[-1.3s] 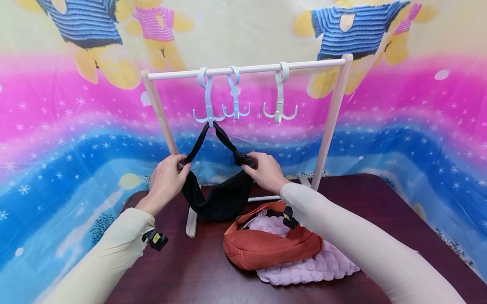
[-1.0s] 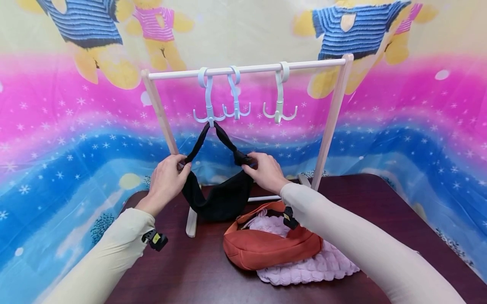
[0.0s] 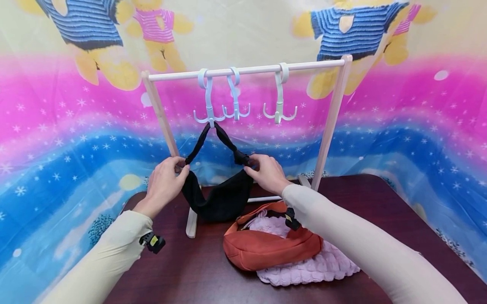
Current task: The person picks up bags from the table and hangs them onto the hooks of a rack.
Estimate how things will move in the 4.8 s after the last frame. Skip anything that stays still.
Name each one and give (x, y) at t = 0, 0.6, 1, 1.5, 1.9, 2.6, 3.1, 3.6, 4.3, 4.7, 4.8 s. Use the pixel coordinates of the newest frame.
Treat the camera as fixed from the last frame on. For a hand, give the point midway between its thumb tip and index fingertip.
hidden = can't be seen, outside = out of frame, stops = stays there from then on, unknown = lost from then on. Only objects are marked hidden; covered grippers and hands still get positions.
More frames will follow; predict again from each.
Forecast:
left hand: (189, 163) (189, 166) (186, 168) (181, 171) (184, 171) (192, 176) (205, 184) (218, 189) (234, 195) (238, 195) (240, 196)
right hand: (247, 163) (248, 164) (253, 164) (261, 168) (266, 171) (270, 181) (276, 188) (283, 193) (296, 195) (302, 194) (302, 194)

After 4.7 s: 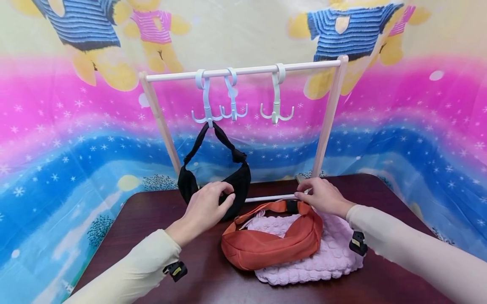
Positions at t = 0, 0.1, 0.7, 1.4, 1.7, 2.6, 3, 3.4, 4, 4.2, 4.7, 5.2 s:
left hand: (236, 195) (238, 195) (246, 199) (251, 211) (252, 215) (255, 220) (254, 218) (256, 216) (256, 210) (255, 208) (253, 206) (252, 204)
right hand: (299, 194) (300, 193) (303, 196) (306, 206) (305, 206) (306, 211) (305, 212) (306, 211) (307, 207) (307, 206) (308, 203) (307, 202)

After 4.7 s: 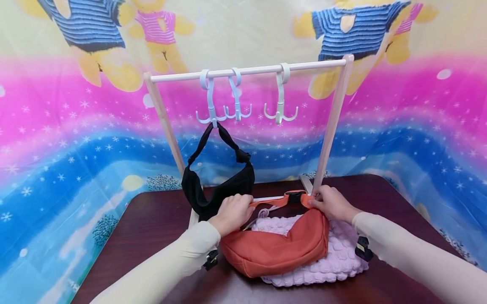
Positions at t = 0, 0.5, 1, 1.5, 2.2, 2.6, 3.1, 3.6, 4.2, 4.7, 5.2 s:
left hand: (257, 206) (255, 205) (253, 205) (250, 206) (248, 204) (248, 203) (248, 201) (247, 198) (247, 195) (246, 190) (245, 188)
right hand: (312, 204) (312, 202) (312, 200) (311, 199) (310, 196) (310, 194) (308, 192) (309, 190) (309, 187) (309, 186) (308, 182)

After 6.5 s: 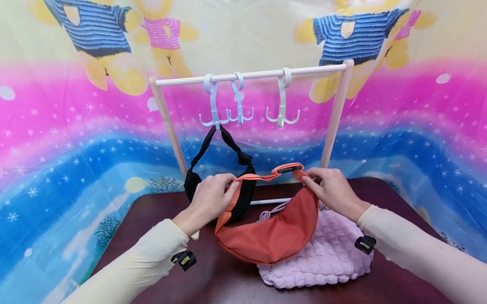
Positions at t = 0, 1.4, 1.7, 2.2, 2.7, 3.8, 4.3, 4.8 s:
orange-red crescent bag: (270, 237) (263, 233) (262, 232) (261, 230) (259, 229) stops
left hand: (242, 184) (234, 175) (233, 174) (232, 173) (231, 172) stops
right hand: (305, 179) (297, 174) (296, 172) (294, 171) (293, 169) stops

